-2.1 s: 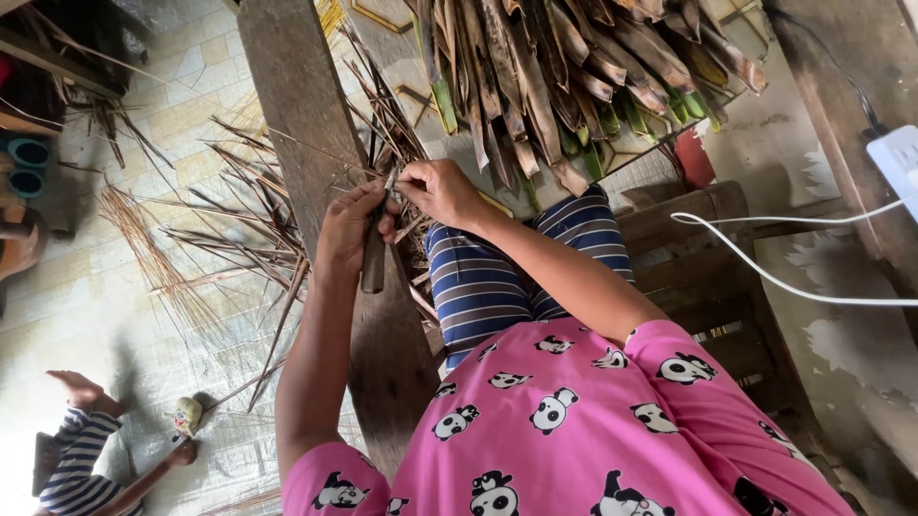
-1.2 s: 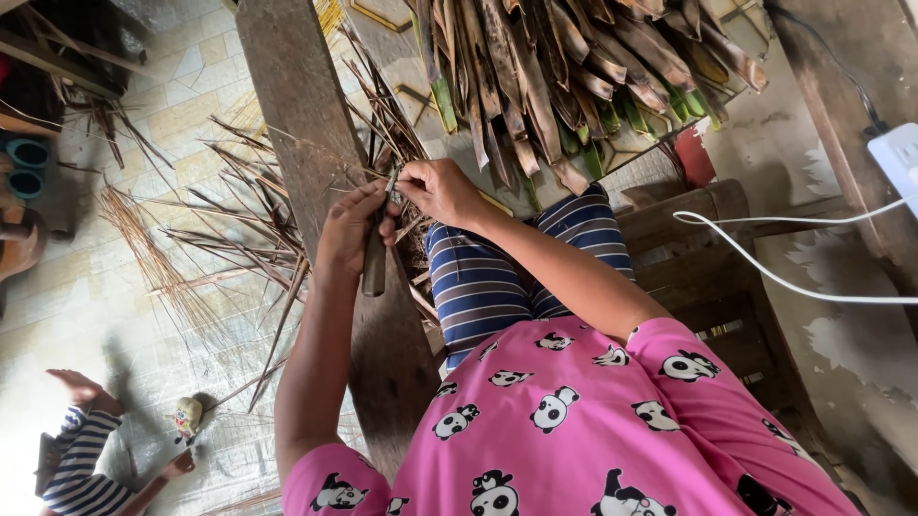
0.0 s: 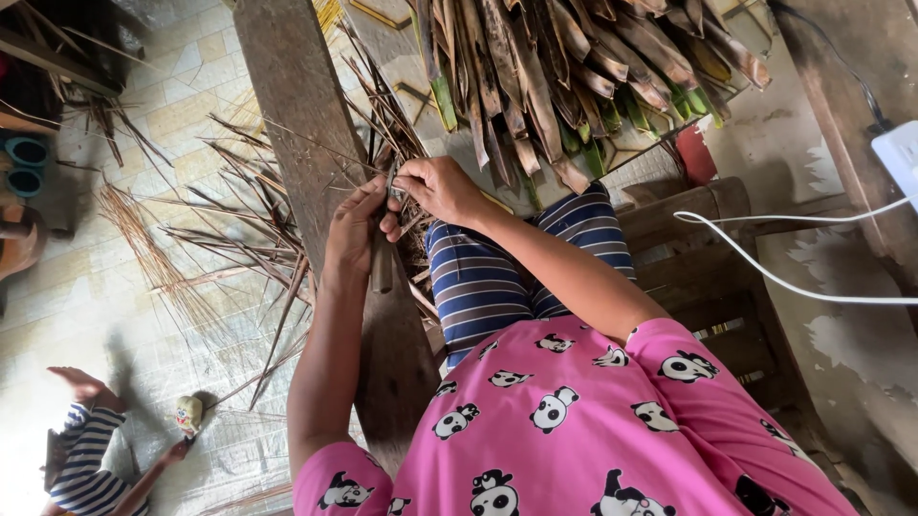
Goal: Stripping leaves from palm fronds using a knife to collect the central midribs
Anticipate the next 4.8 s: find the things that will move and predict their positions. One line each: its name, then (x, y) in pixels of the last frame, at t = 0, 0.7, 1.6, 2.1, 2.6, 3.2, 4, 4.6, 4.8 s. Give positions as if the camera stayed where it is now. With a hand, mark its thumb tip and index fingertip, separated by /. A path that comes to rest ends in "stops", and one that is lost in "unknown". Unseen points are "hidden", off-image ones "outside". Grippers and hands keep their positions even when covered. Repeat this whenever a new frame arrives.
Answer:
small knife with a dark handle: (383, 229) (328, 206) (366, 222) (267, 187) (378, 229) (271, 183) (375, 228) (308, 203) (242, 175)
left hand: (382, 186)/(388, 182) (322, 162)/(324, 163) (369, 182)/(371, 178) (244, 134)/(253, 131) (381, 187)/(383, 179) (255, 134)/(262, 130) (384, 186)/(386, 179) (301, 151)/(309, 156) (230, 137)/(241, 128)

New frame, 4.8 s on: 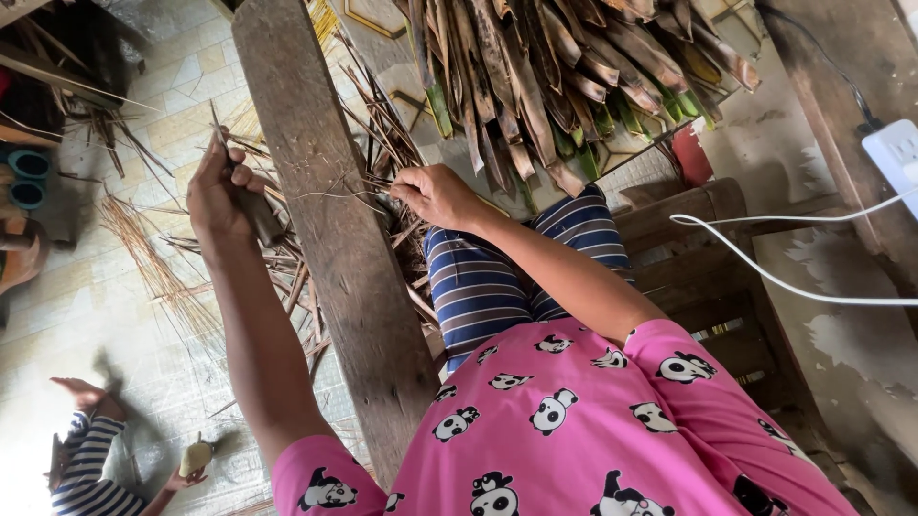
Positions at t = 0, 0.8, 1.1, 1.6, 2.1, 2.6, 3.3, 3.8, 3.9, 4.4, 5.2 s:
small knife with a dark handle: (241, 183) (350, 227) (319, 212) (298, 217) (366, 226) (268, 192) (379, 229) (354, 222) (346, 216) (241, 193) (338, 215)
left hand: (228, 147)/(239, 137) (355, 183)/(356, 180) (323, 164)/(323, 164) (290, 163)/(297, 161) (373, 185)/(377, 181) (252, 137)/(261, 142) (381, 188)/(387, 180) (354, 179)/(359, 177) (348, 176)/(353, 176) (216, 150)/(230, 142) (342, 171)/(344, 174)

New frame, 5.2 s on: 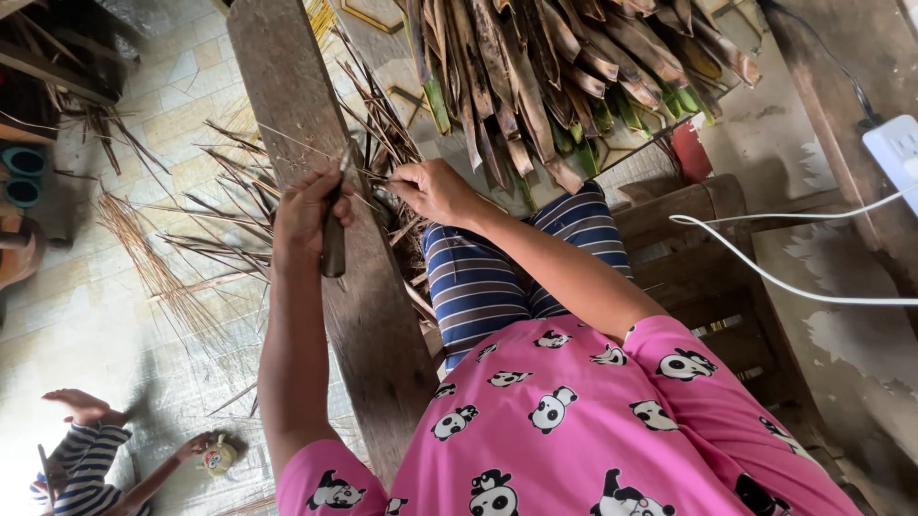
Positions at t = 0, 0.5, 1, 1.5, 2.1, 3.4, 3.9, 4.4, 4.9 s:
small knife with a dark handle: (334, 215) (313, 225) (341, 221) (243, 184) (367, 222) stops
thin palm leaf midrib: (341, 162) (337, 160) (340, 163) (355, 175) (343, 160) (387, 201) (395, 197) stops
left hand: (338, 170)/(340, 173) (307, 175)/(313, 175) (339, 179)/(343, 178) (223, 138)/(231, 133) (366, 185)/(370, 180) (363, 190)/(371, 194) stops
right hand: (393, 190)/(395, 203) (392, 189)/(393, 203) (392, 188)/(393, 201) (392, 189)/(396, 204) (395, 183)/(399, 198) (583, 410)/(605, 409) (660, 395)/(610, 357) (805, 438)/(715, 391) (819, 461)/(717, 410)

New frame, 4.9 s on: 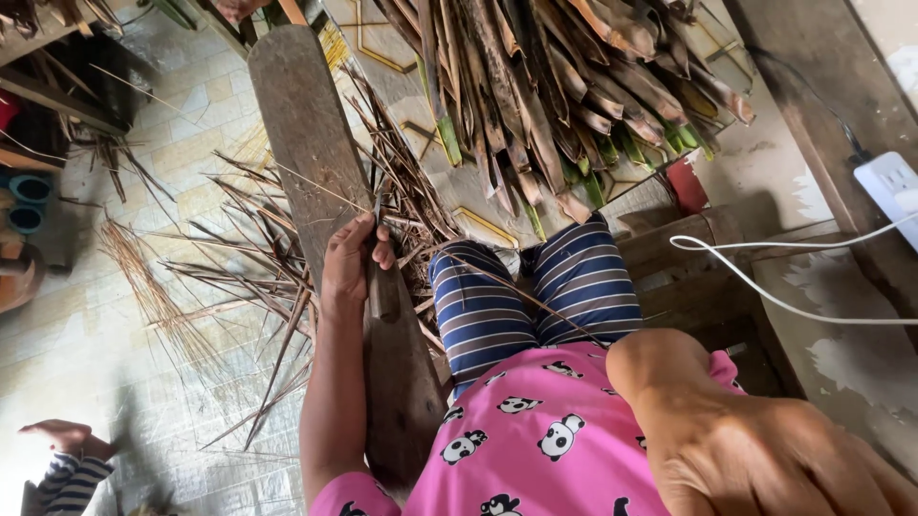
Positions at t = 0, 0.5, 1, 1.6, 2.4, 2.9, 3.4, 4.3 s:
small knife with a dark handle: (379, 257) (376, 255) (359, 251) (346, 247) (383, 252) (385, 243) (385, 252) (371, 251)
thin palm leaf midrib: (402, 229) (395, 225) (385, 223) (385, 224) (358, 188) (357, 180) (356, 193) (352, 199)
left hand: (373, 221)/(378, 225) (368, 215)/(373, 224) (341, 212)/(351, 213) (322, 213)/(333, 206) (379, 219)/(384, 206) (388, 211)/(393, 204) (387, 219)/(389, 214) (375, 218)/(375, 215)
right hand: (816, 471)/(721, 428) (880, 506)/(773, 468) (427, 260)/(424, 236) (458, 260)/(453, 259) (422, 230)/(417, 231) (419, 225)/(405, 219) (415, 228)/(405, 226) (414, 226)/(409, 234)

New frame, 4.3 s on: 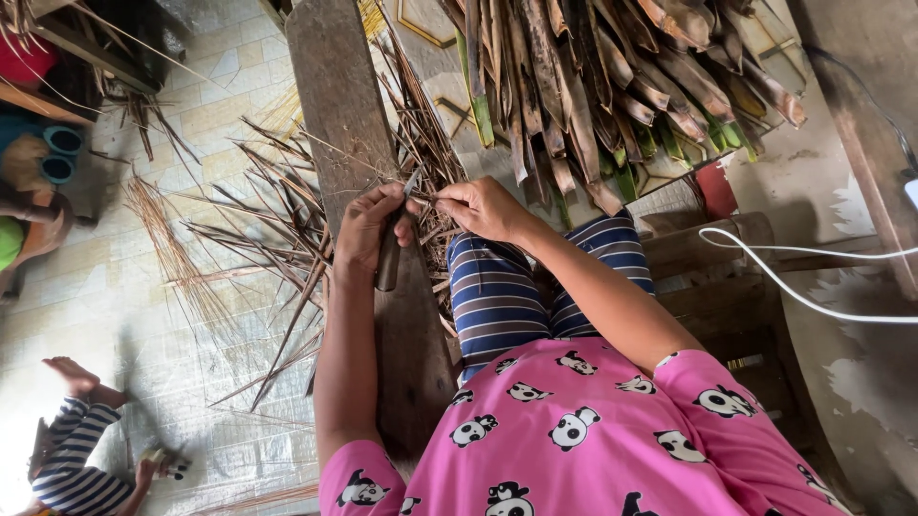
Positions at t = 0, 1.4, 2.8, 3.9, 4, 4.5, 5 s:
small knife with a dark handle: (394, 226) (402, 235) (383, 236) (416, 234) (409, 232) (340, 207) (393, 235)
left hand: (401, 193)/(402, 190) (409, 204)/(411, 199) (380, 194)/(385, 188) (420, 204)/(421, 200) (414, 200)/(416, 198) (331, 163)/(339, 166) (397, 194)/(407, 189)
right hand: (440, 205)/(434, 212) (440, 208)/(432, 212) (440, 204)/(448, 223) (444, 208)/(445, 216) (446, 209)/(447, 216) (442, 212)/(449, 223) (445, 201)/(454, 220)

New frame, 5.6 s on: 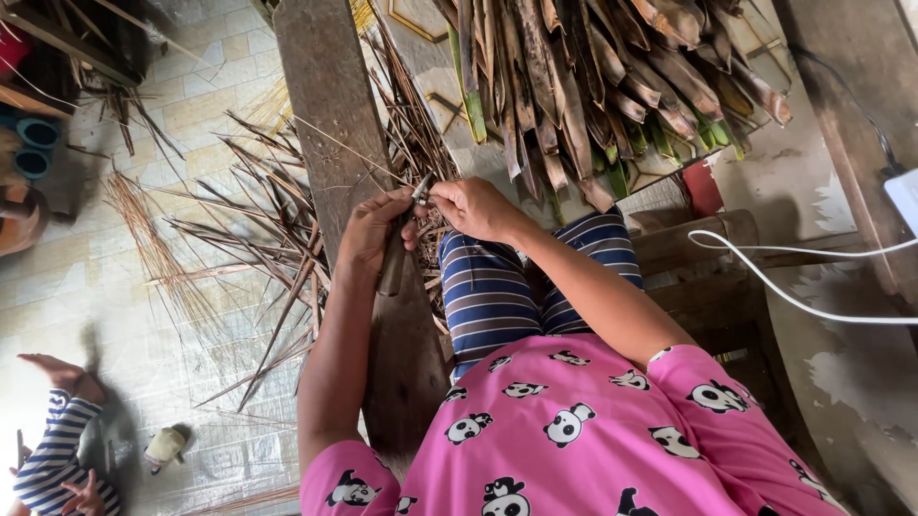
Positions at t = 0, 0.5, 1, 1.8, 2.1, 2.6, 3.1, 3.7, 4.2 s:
small knife with a dark handle: (400, 232) (319, 195) (396, 237) (324, 200) (343, 218) (401, 228) (324, 192) (408, 234) (354, 214)
left hand: (410, 199)/(412, 193) (317, 150)/(323, 150) (402, 204)/(407, 193) (321, 161)/(326, 157) (339, 172)/(350, 174) (410, 193)/(414, 186) (318, 147)/(324, 144) (414, 202)/(421, 188) (352, 166)/(361, 162)
right hand: (435, 204)/(439, 216) (431, 203)/(438, 217) (432, 200)/(430, 204) (434, 211)/(422, 202) (434, 202)/(426, 207) (433, 196)/(438, 218) (432, 199)/(437, 221) (434, 191)/(444, 218) (435, 193)/(434, 214)

